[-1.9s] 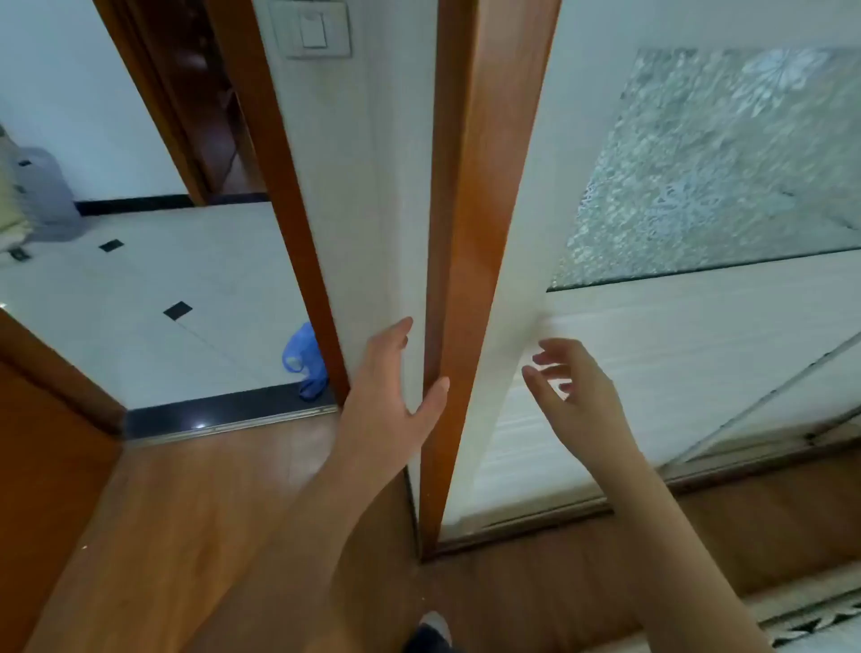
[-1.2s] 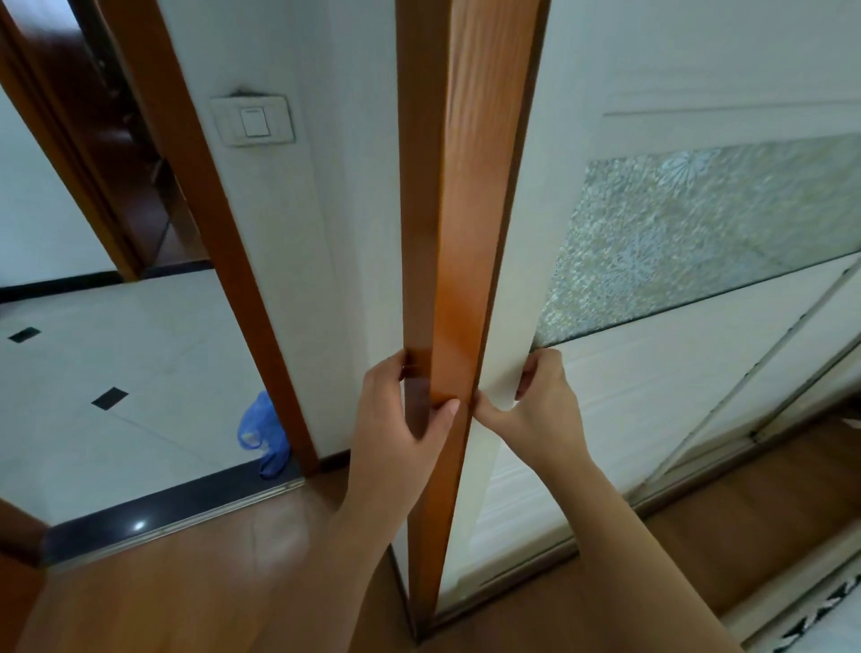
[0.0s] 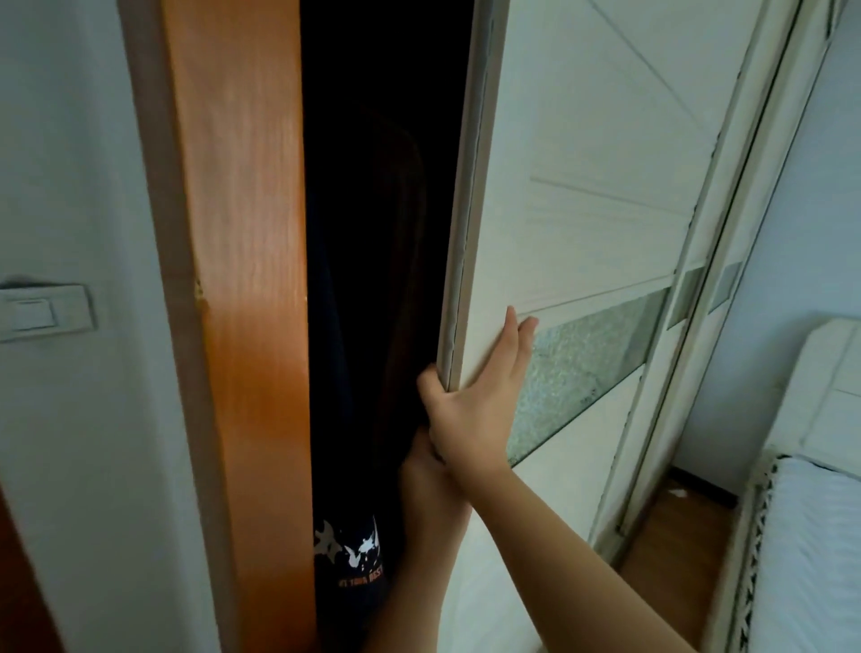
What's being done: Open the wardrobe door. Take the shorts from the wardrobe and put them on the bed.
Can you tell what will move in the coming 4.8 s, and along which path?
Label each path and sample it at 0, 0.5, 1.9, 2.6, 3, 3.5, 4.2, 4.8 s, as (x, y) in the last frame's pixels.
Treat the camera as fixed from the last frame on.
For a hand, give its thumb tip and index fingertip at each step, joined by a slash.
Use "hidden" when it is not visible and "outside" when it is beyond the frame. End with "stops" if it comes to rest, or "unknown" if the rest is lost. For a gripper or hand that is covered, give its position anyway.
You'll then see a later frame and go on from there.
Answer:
white sliding wardrobe door: (572, 364) (623, 334) (698, 289) (704, 325) stops
navy shorts on purple hanger: (343, 431) (343, 431) (343, 431) (343, 431) (343, 431) (343, 431) (303, 311) (329, 286)
right hand: (424, 365)/(507, 301) (518, 330)/(585, 286) (626, 297)/(667, 269) (620, 314)/(620, 302) (534, 228)/(539, 221) (347, 134)/(341, 111) (303, 126)/(294, 120) (316, 47)/(317, 66)

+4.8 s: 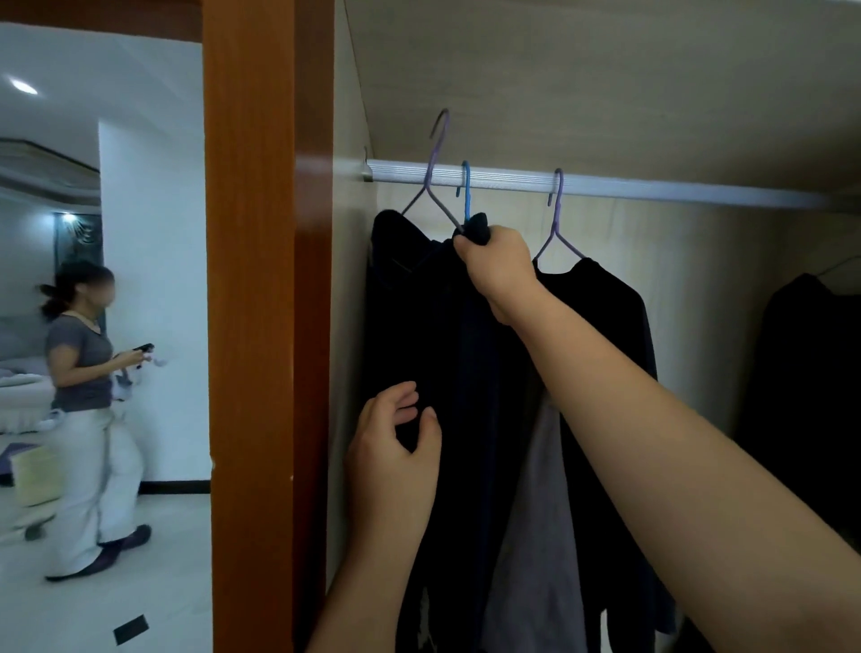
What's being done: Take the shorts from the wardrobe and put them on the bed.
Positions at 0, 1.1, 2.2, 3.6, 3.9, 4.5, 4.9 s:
navy shorts on purple hanger: (457, 431) outside hidden hidden hidden hidden hidden
left hand: (428, 406)/(421, 376) outside unknown

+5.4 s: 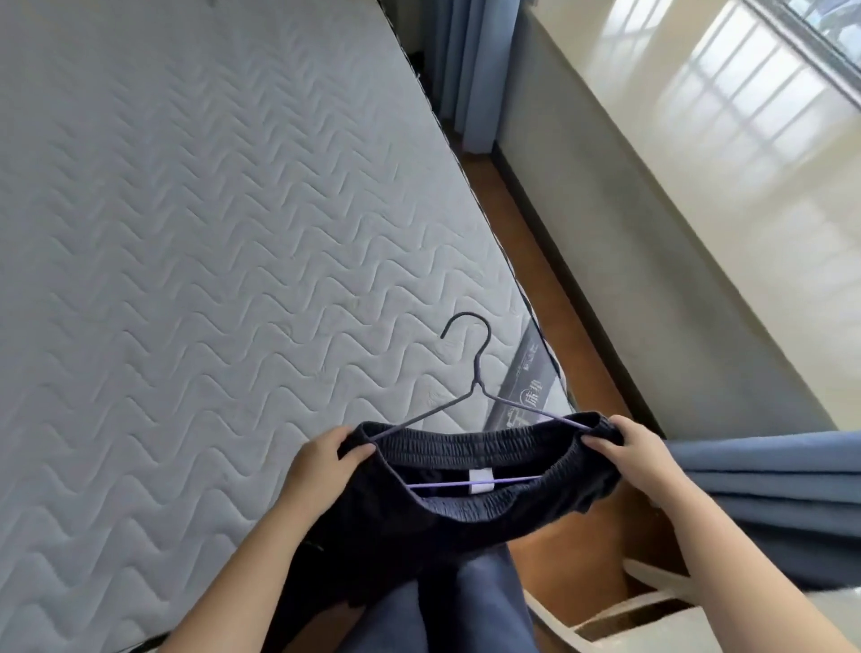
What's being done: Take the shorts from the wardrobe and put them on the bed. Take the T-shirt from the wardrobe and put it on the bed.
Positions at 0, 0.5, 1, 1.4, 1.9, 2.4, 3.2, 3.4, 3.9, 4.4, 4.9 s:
navy shorts on purple hanger: (430, 539) (485, 448) (460, 387) (450, 377) (453, 373) (458, 379) (459, 404) (459, 404) (459, 404) (459, 404) hidden
left hand: (371, 442)/(369, 440) (404, 354)/(394, 367) (380, 301)/(368, 310) (375, 297)/(368, 305) (372, 296)/(363, 301) (369, 326)/(361, 322) (346, 538)/(352, 543) (320, 597)/(327, 596) outside outside outside
right hand: (581, 437)/(592, 442) (559, 329)/(574, 335) (503, 279)/(517, 286) (492, 273)/(505, 278) (507, 275)/(507, 271) (531, 313)/(533, 301) (577, 448)/(568, 456) (574, 467)/(569, 476) outside outside outside

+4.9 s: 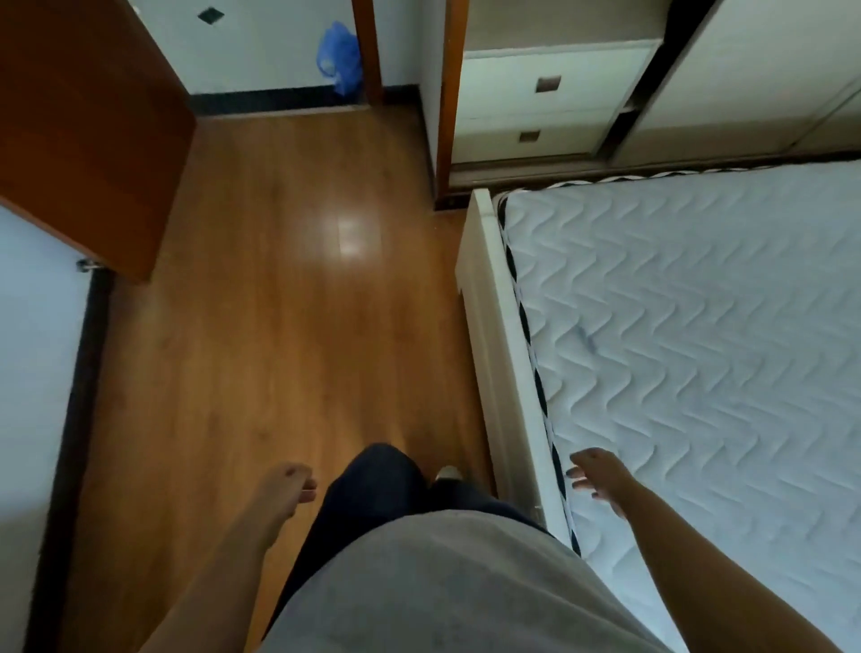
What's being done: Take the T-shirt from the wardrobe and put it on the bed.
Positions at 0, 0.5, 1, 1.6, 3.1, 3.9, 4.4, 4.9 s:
left hand: (307, 468)/(315, 474) (259, 247)/(265, 258) outside outside outside outside outside outside
right hand: (578, 460)/(572, 467) (473, 243)/(466, 241) (531, 7)/(526, 13) outside outside outside outside outside

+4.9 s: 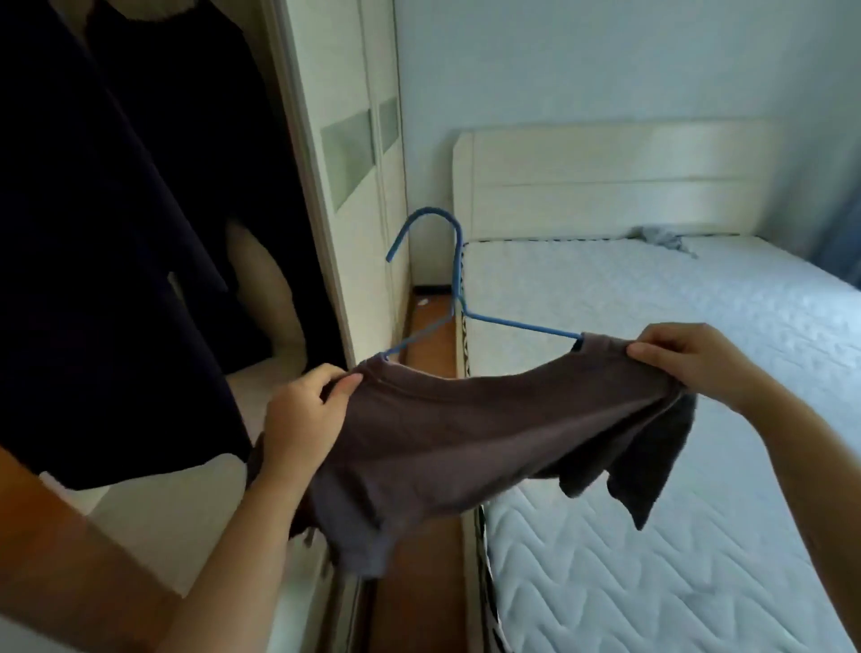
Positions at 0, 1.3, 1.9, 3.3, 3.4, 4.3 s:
gray-brown T-shirt on blue hanger: (471, 444) outside outside outside outside outside
left hand: (353, 370)/(348, 380) outside outside outside outside (832, 425)/(830, 433)

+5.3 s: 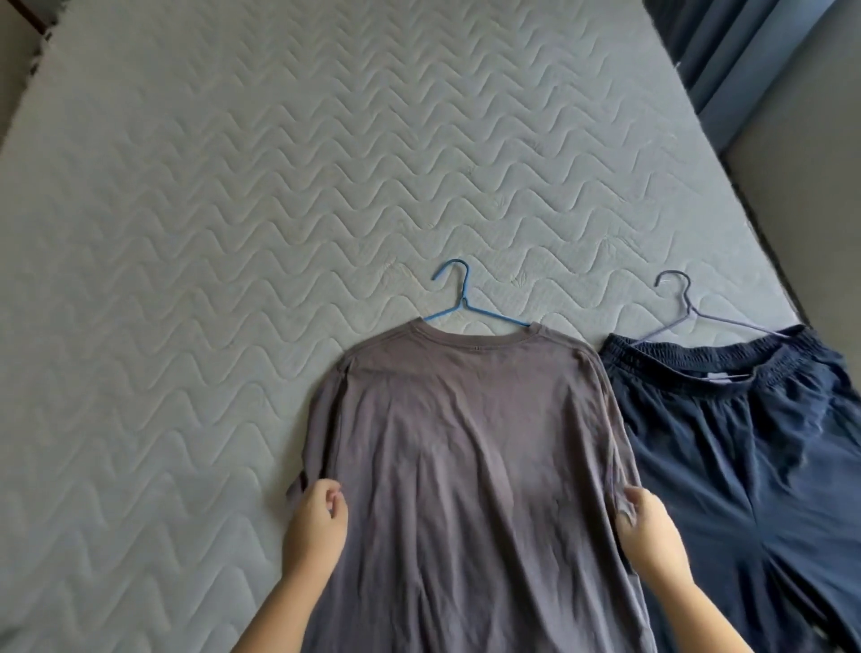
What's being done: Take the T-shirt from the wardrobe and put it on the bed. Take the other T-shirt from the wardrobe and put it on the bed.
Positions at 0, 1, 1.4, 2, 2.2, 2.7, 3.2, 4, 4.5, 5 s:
gray-brown T-shirt on blue hanger: (471, 505) (467, 568) (467, 568) (467, 568) hidden hidden hidden hidden hidden hidden
left hand: (337, 496)/(340, 491) outside unknown
right hand: (626, 517)/(624, 497) outside outside outside outside outside outside unknown

